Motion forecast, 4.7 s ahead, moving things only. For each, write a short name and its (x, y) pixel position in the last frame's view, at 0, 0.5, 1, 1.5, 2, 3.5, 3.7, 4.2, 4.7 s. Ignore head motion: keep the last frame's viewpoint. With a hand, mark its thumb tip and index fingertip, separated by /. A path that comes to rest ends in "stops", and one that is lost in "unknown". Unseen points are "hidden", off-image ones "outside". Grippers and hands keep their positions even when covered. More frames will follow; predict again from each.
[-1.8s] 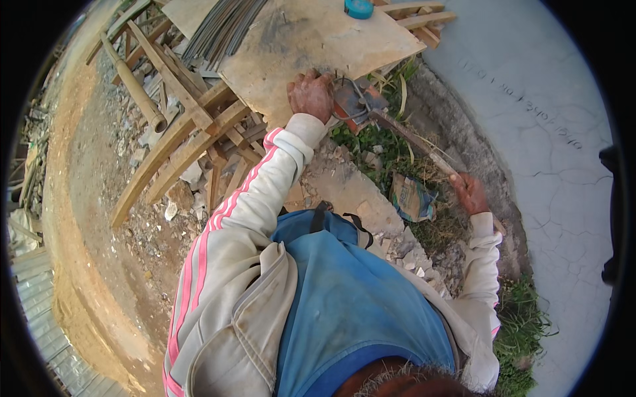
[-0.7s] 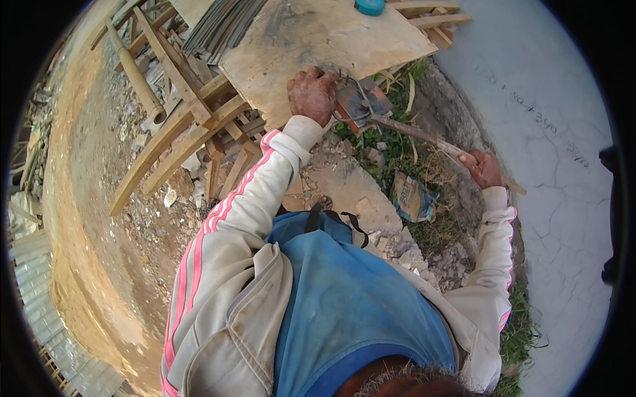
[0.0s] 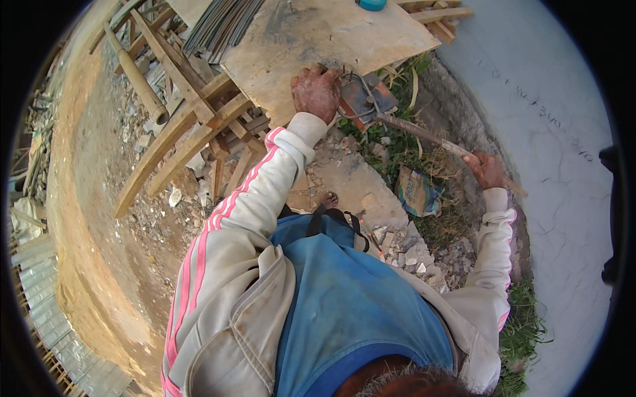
long steel rebar bending wrench: (446, 145) (438, 169) (424, 187) (378, 213) (389, 207) (347, 210) (346, 205) (392, 202) (409, 198)
steel rebar loop: (360, 97) (359, 97) (363, 97) (367, 97) (371, 101) (376, 99) (374, 99) (370, 96) (381, 149)
left hand: (333, 83)/(337, 73) (335, 82)/(338, 73) (341, 81)/(344, 71) (351, 80)/(355, 73) (356, 81)/(357, 75) (365, 84)/(365, 78) (361, 84)/(362, 77) (356, 76)/(356, 77) (371, 133)/(372, 127)
right hand: (464, 157)/(474, 163) (449, 184)/(460, 192) (427, 208)/(435, 220) (367, 233)/(376, 247) (379, 243)/(382, 256) (329, 225)/(336, 245) (325, 226)/(334, 244) (377, 228)/(363, 239) (397, 212)/(395, 220)

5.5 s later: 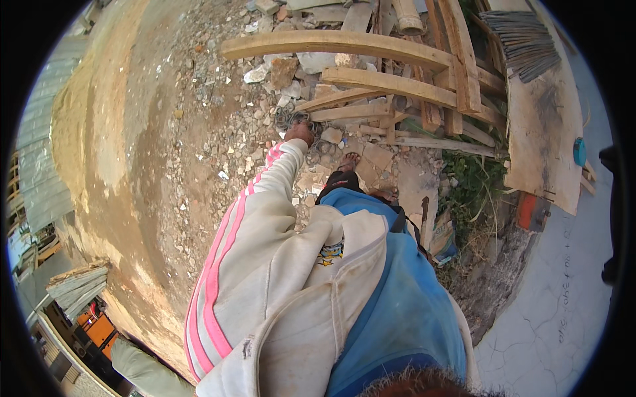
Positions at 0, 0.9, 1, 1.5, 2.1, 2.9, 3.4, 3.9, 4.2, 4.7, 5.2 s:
long steel rebar bending wrench: (424, 213) hidden hidden hidden (447, 280) (527, 262) (532, 254) (534, 242) (535, 240) (534, 248) (519, 277)
thin steel rebar rod: hidden hidden hidden hidden (533, 80) (547, 232) (544, 203) (537, 197) (533, 198) (534, 204) (527, 221)
left hand: (312, 133)/(309, 126) (393, 150)/(390, 151) (423, 163)/(420, 162) (513, 83)/(502, 67) (516, 83)/(509, 86) (484, 258)/(477, 252) (523, 226)/(516, 216) (539, 187)/(546, 167) (534, 190)/(543, 171) (537, 195)/(545, 180) (536, 200)/(544, 182)
right hand: (424, 239)/(423, 245) (431, 243)/(428, 247) (432, 245)/(428, 250) (421, 256)/(416, 259) (436, 276)/(429, 277) (516, 247)/(513, 236) (517, 255)/(511, 255) (517, 247)/(512, 248) (519, 245)/(514, 245) (517, 249)/(511, 248) (507, 277)/(501, 282)

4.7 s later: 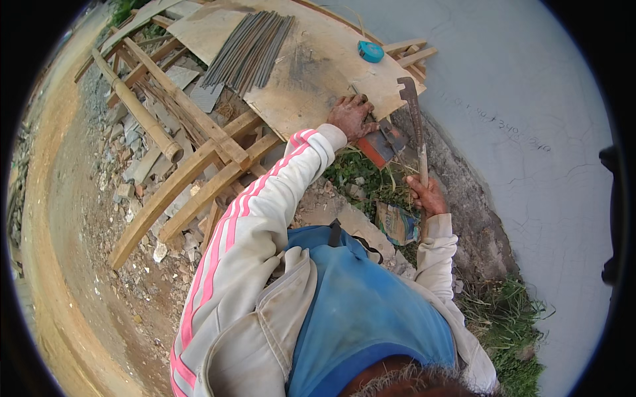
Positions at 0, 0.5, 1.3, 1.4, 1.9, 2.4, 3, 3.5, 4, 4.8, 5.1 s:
long steel rebar bending wrench: (422, 157) (445, 185) (439, 162) (438, 161) (433, 166) (435, 175) (419, 213) (423, 216) (420, 207) (415, 216) (399, 222)
thin steel rebar rod: (383, 134) (393, 152) (387, 154) (387, 154) (386, 152) (386, 155) (386, 152) (394, 147) stops
left hand: (376, 127)/(370, 109) (379, 131)/(371, 111) (374, 128)/(363, 106) (373, 128)/(363, 107) (371, 128)/(362, 106) (374, 127)/(365, 106) (380, 128)/(372, 107) (375, 177)/(363, 167) (369, 208)/(355, 206) (356, 197)/(348, 188) (342, 186)/(336, 175)
right hand: (409, 178)/(407, 182) (434, 200)/(438, 207) (448, 171)/(452, 167) (448, 170)/(452, 166) (463, 186)/(473, 187) (478, 202)/(483, 204) (438, 285)/(444, 290) (432, 280)/(439, 290) (437, 273)/(441, 282) (418, 286)/(426, 298) (390, 297)/(397, 311)

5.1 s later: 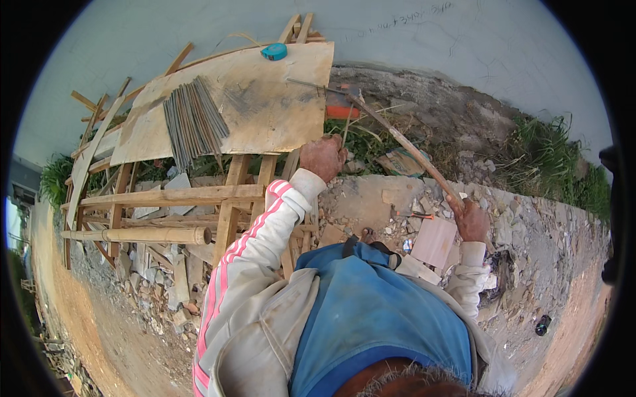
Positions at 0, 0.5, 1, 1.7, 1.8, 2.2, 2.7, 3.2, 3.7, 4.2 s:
long steel rebar bending wrench: (405, 143) (404, 150) (400, 162) (395, 153) (397, 153) (393, 161) (393, 158) (429, 97) (374, 58) (349, 78)
thin steel rebar rod: (352, 97) (350, 98) (349, 102) (349, 97) (350, 98) (347, 97) (350, 96) (358, 71) (340, 67) (328, 92)
left hand: (345, 151)/(334, 149) (337, 147)/(328, 138) (328, 141)/(320, 130) (330, 147)/(321, 135) (331, 146)/(323, 133) (324, 143)/(320, 132) (329, 147)/(324, 133) (342, 115)/(334, 110) (335, 114)/(333, 128) (317, 127)/(309, 130)
right hand: (450, 198)/(464, 206) (442, 208)/(454, 220) (427, 221)/(438, 233) (435, 227)/(440, 236) (436, 225)/(440, 234) (422, 234)/(430, 238) (430, 228)/(441, 241) (420, 155)/(426, 162) (401, 100)/(394, 101) (377, 108)/(382, 113)

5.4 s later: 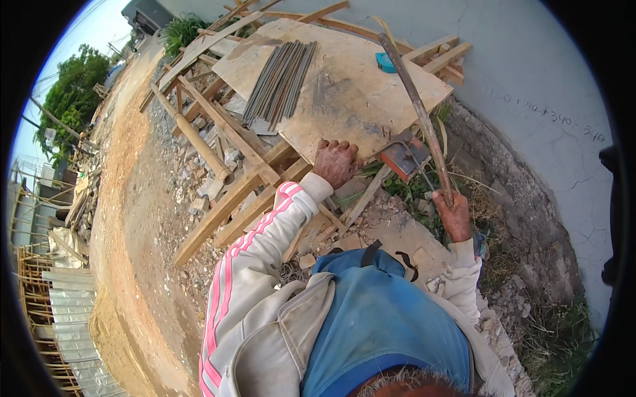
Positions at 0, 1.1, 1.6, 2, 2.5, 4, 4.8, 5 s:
long steel rebar bending wrench: (425, 124) (480, 203) (485, 177) (484, 173) (484, 174) (475, 219) (449, 240) (451, 239)
thin steel rebar rod: (397, 142) (403, 143) (403, 141) (402, 140) (404, 140) (415, 143) (421, 146) (423, 146)
left hand: (363, 161)/(350, 155) (382, 148)/(385, 141) (383, 146)/(386, 139) (383, 145)/(385, 138) (383, 145)/(387, 138) (390, 140)/(394, 134) (399, 139)/(403, 136) (399, 139)/(404, 135)
right hand: (434, 193)/(436, 197) (497, 239)/(505, 248) (514, 186)/(522, 188) (512, 178)/(518, 180) (510, 180)/(516, 183) (486, 254)/(498, 255) (444, 280)/(448, 301) (447, 289)/(455, 302)

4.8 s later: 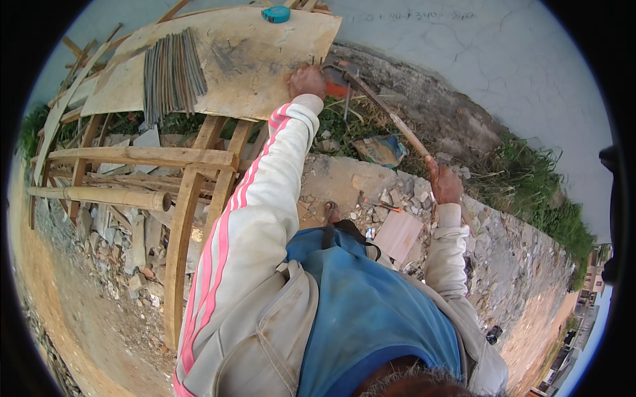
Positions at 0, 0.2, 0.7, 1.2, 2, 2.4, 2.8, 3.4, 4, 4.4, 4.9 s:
long steel rebar bending wrench: (405, 130) (407, 129) (401, 126) (400, 130) (399, 137) (400, 139) (393, 144) (394, 140) (387, 145) (389, 134) (413, 107)
left hand: (317, 75)/(317, 72) (317, 75)/(317, 71) (315, 76)/(314, 72) (313, 76)/(311, 71) (318, 77)/(318, 71) (321, 77)/(319, 72) (319, 75)/(321, 69) (343, 107)/(335, 95) (336, 110)/(328, 102) (338, 106)/(332, 94) (345, 76)/(343, 78)
right hand: (428, 158)/(436, 176) (435, 162)/(442, 173) (442, 171)/(446, 176) (438, 172)/(443, 179) (444, 205)/(448, 219) (439, 208)/(443, 222) (426, 219)/(428, 237) (425, 217)/(432, 232) (414, 223)/(421, 241) (424, 217)/(434, 225) (398, 147)/(395, 147)

